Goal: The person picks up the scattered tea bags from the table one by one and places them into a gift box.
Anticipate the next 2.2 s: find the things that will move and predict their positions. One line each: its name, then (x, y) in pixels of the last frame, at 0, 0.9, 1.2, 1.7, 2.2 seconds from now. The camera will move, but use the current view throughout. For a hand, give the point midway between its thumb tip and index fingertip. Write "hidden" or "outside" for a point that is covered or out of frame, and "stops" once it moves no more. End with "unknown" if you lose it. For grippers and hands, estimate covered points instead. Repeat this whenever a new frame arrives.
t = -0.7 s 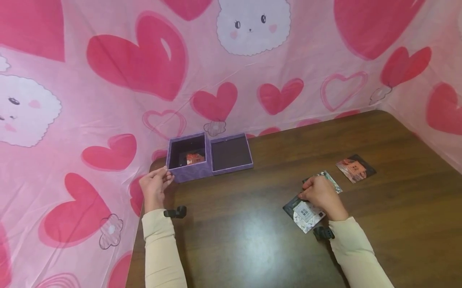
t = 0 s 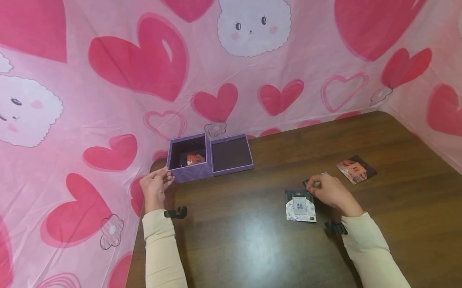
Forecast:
white tea bag: (300, 206) (275, 173) (257, 165) (234, 158) (215, 154)
right hand: (311, 193) (294, 163) (276, 155) (252, 149) (231, 144)

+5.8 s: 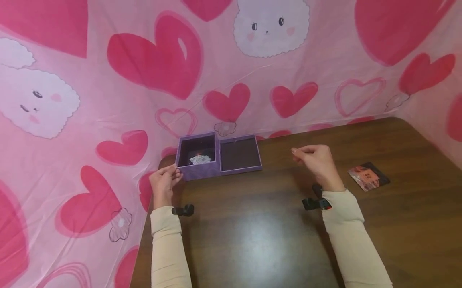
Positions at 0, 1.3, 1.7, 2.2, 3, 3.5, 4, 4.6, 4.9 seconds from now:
teal tea bag: (318, 190) (318, 190) (318, 190) (318, 190) (333, 193) (338, 196) (338, 188) (313, 165) (293, 159)
right hand: (294, 153) (341, 162) (338, 175) (338, 181) (339, 184) (342, 182) (345, 176) (326, 157) (308, 152)

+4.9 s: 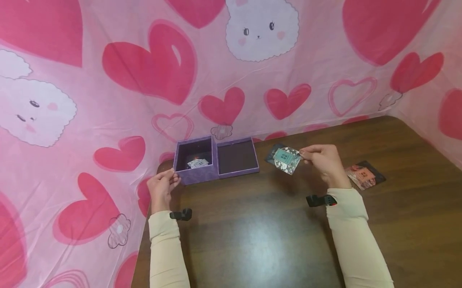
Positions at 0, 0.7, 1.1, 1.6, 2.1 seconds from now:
teal tea bag: (284, 158) (250, 153) (236, 152) (221, 148) (210, 147)
right hand: (303, 152) (266, 146) (252, 148) (237, 145) (225, 145)

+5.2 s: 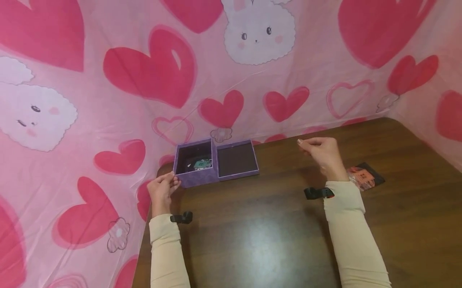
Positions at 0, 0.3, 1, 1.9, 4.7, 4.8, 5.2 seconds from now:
orange tea bag: (365, 177) (365, 177) (365, 177) (365, 177) (350, 154) (346, 153) (328, 148)
right hand: (302, 142) (321, 143) (348, 145) (365, 159) (371, 152) unknown

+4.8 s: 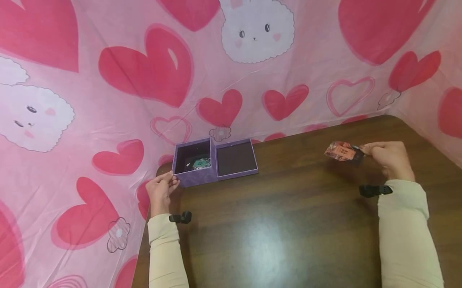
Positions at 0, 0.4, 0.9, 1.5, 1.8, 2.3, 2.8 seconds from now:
orange tea bag: (345, 153) (327, 148) (307, 146) (285, 144) (277, 143) (252, 142) (233, 143)

